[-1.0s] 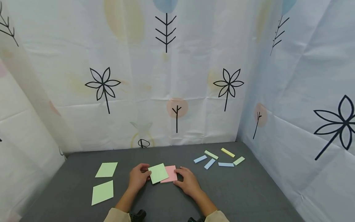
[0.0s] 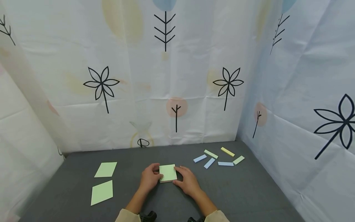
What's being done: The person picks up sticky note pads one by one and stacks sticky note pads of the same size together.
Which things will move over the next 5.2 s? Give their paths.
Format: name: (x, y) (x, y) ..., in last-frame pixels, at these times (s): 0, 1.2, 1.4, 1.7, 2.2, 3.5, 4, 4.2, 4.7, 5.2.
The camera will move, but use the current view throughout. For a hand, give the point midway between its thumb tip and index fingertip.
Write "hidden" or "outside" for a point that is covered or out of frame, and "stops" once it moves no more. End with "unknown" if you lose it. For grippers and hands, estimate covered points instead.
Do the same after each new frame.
green square sticky note pad: (106, 170) (106, 170) (106, 170) (106, 170) (104, 168) (120, 168) (128, 167) (131, 168) (134, 169) (134, 170)
left hand: (160, 171) (153, 172) (150, 172) (140, 170) (120, 170) (121, 173) (129, 174) (131, 175) stops

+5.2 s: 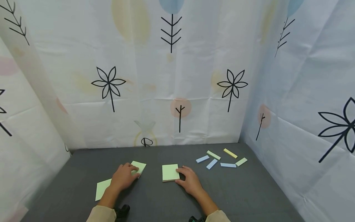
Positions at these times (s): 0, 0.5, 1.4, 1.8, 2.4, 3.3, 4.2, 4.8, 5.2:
green square sticky note pad: (138, 168) (140, 169) (142, 168) (142, 168) (142, 168) (141, 169) (143, 167) (149, 164) (159, 171)
left hand: (137, 174) (139, 175) (140, 175) (141, 174) (140, 175) (134, 173) (135, 169) (141, 165) (151, 169)

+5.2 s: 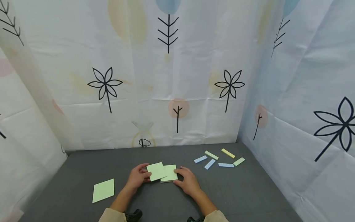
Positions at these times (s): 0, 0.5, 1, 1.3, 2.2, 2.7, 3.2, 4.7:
green square sticky note pad: (156, 171) (162, 171) (166, 172) stops
left hand: (149, 170) (153, 169) (158, 170) (159, 171) (162, 175) (162, 175) (162, 175) (144, 177)

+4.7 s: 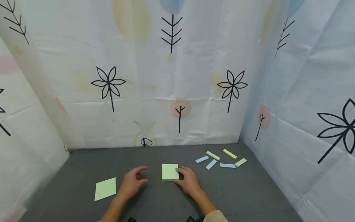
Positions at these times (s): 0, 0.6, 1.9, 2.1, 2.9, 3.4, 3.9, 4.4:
green square sticky note pad: (105, 189) (105, 189) (111, 185) (115, 183) (135, 170) (138, 171) stops
left hand: (146, 176) (127, 181) (114, 189) (118, 187) (136, 174) stops

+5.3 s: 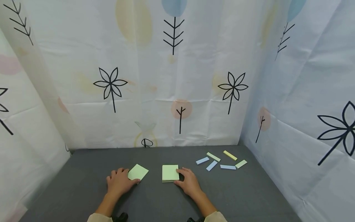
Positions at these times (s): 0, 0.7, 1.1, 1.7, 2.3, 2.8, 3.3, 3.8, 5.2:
green square sticky note pad: (138, 173) (139, 171) (143, 170) (150, 169) (160, 171) (164, 172) (169, 172) stops
left hand: (132, 177) (132, 174) (135, 171) (140, 171) (151, 171) (154, 172) (160, 172) (163, 173) (165, 179)

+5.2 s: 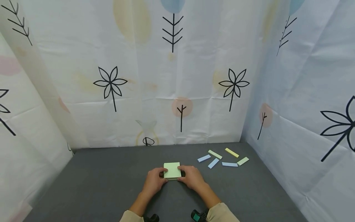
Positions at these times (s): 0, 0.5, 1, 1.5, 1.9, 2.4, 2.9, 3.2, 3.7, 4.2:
green square sticky note pad: (172, 170) (171, 169) (170, 164) (168, 159) (168, 156) stops
left hand: (166, 177) (165, 175) (164, 171) (162, 164) (162, 161) (161, 160) (162, 161) stops
right hand: (177, 175) (176, 175) (175, 171) (173, 165) (173, 161) (173, 160) (173, 160) (173, 161) (179, 163) (193, 164)

